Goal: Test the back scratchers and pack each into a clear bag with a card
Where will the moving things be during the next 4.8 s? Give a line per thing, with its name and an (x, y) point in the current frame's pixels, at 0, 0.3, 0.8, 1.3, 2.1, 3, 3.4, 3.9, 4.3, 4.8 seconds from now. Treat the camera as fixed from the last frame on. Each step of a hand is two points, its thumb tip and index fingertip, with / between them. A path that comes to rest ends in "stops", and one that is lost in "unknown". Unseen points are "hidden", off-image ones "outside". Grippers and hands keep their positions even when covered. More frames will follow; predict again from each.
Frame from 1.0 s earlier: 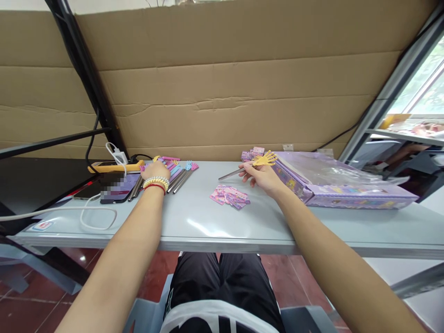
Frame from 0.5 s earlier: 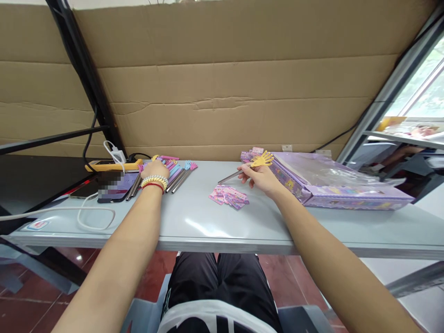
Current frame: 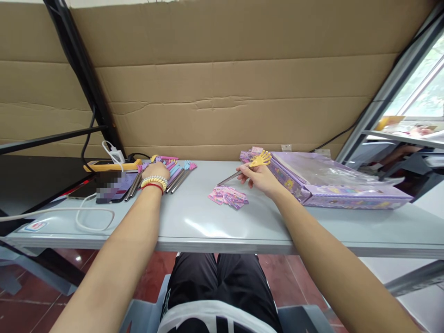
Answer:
yellow claw back scratcher with telescopic metal shaft: (245, 169) (245, 169) (255, 162) (258, 161) (259, 163) (254, 167) (247, 168) (239, 174) (241, 175) (244, 174)
yellow handle grip: hidden hidden (200, 161) (209, 171) (210, 171) (213, 173) (213, 172) (204, 172) (211, 176) (216, 174)
left hand: (165, 171)/(162, 169) (167, 169)/(163, 168) (196, 167)/(196, 164) (204, 176)/(205, 176) (211, 170)/(205, 178) (219, 171)/(210, 180) (220, 171)/(207, 180) (209, 173)/(199, 178) (218, 176)/(208, 181) (224, 175)/(213, 179)
right hand: (236, 167)/(237, 172) (236, 166)/(237, 172) (249, 154)/(246, 162) (259, 149)/(249, 158) (263, 156)/(255, 160) (254, 163)/(245, 165) (244, 165)/(238, 168) (241, 172)/(246, 174) (241, 174)/(244, 179) (243, 172)/(247, 176)

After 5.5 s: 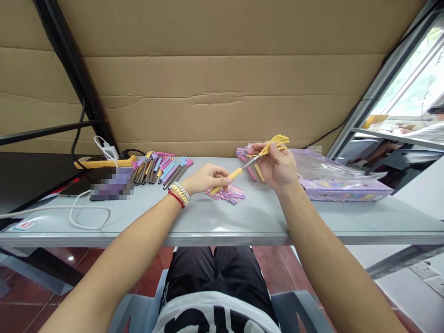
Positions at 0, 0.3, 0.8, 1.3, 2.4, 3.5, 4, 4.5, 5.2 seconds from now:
yellow claw back scratcher with telescopic metal shaft: (255, 159) (253, 172) (243, 174) (245, 176) (254, 175) (243, 178) (244, 175) (227, 162) (225, 159)
yellow handle grip: (227, 180) (240, 201) (237, 203) (240, 201) (240, 205) (236, 201) (236, 201) (207, 167) (174, 156)
left hand: (235, 182)/(231, 186) (250, 209)/(244, 206) (244, 216)/(242, 211) (248, 213)/(244, 209) (250, 215)/(243, 211) (244, 209)/(240, 206) (245, 208)/(240, 206) (212, 169)/(213, 172) (204, 162)/(204, 165)
right hand: (272, 139)/(263, 147) (268, 130)/(246, 142) (234, 140)/(244, 159) (238, 142)/(249, 162) (276, 116)/(262, 151) (245, 125)/(246, 152) (247, 126)/(246, 150) (235, 151)/(236, 154) (240, 155)/(246, 154)

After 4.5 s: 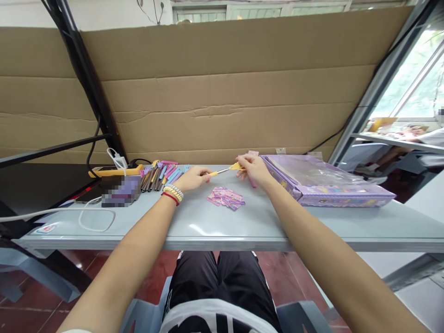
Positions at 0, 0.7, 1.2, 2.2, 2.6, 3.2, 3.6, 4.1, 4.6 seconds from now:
yellow claw back scratcher with telescopic metal shaft: (227, 169) (225, 166) (233, 156) (236, 159) (228, 164) (222, 170) (221, 171) (221, 171) (220, 159)
yellow handle grip: (208, 175) (178, 164) (159, 158) hidden hidden hidden hidden hidden hidden
left hand: (213, 176)/(214, 179) (206, 169)/(206, 172) (174, 158)/(178, 159) (179, 163)/(181, 165) (209, 169)/(205, 171) (217, 172)/(212, 175) (217, 173)/(212, 179) (218, 173)/(218, 174) (198, 161)/(200, 164)
right hand: (234, 159)/(236, 161) (239, 162)/(246, 161) (297, 150)/(299, 150) (307, 150)/(306, 152) unknown

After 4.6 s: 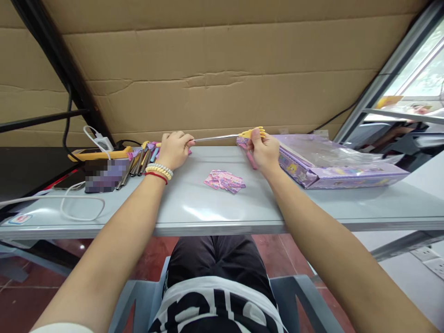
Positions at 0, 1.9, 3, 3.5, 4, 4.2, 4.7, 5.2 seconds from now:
yellow claw back scratcher with telescopic metal shaft: (217, 138) (239, 137) (218, 152) (228, 125) (239, 133) (238, 134) (234, 136) (220, 152)
left hand: (193, 141)/(194, 144) (147, 128)/(152, 140) (209, 155)/(207, 155) (162, 127)/(164, 131) (148, 134)/(150, 133) (150, 137)/(154, 137) (187, 145)/(187, 148) (216, 156)/(210, 159)

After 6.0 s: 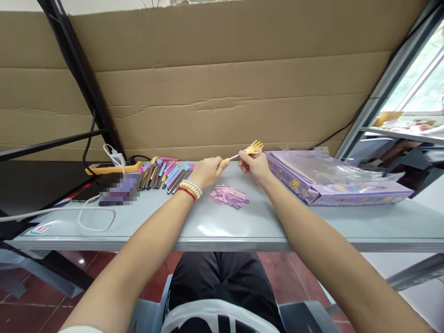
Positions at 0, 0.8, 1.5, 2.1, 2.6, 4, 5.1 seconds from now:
yellow claw back scratcher with telescopic metal shaft: (235, 156) (240, 163) (244, 153) (237, 155) (234, 160) (235, 163) (229, 155)
yellow handle grip: (221, 164) (224, 171) (242, 176) (248, 178) (247, 181) (248, 185) (219, 165)
left hand: (227, 162)/(221, 168) (230, 172)/(223, 180) (236, 174)/(231, 186) (246, 212)/(245, 191) (236, 196)/(231, 185) (217, 179)/(226, 181) (222, 163)/(221, 168)
right hand: (239, 150)/(241, 159) (226, 168)/(232, 181) (236, 155)/(241, 167) (235, 159)/(238, 166) (233, 164)/(237, 171) (230, 163)/(235, 174) (286, 149)/(299, 143)

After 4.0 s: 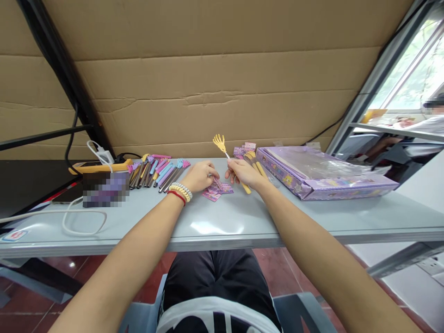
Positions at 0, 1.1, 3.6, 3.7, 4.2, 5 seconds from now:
yellow claw back scratcher with telescopic metal shaft: (229, 159) (222, 152) (221, 148) (215, 143) (208, 143) (226, 161)
yellow handle grip: (242, 182) (213, 162) (211, 159) (208, 156) (206, 160) (213, 169)
long clear plastic bag: hidden hidden (299, 114) (276, 119) (248, 133) (246, 146)
left hand: (210, 176)/(220, 179) (215, 159)/(215, 165) (214, 158)/(213, 162) (210, 154)/(209, 160) (221, 160)/(211, 165) (215, 170)/(215, 172)
right hand: (223, 159)/(229, 170) (279, 145)/(292, 138) (280, 137)/(289, 125) (271, 139)/(276, 130) (263, 143)/(261, 137) (218, 176)/(214, 172)

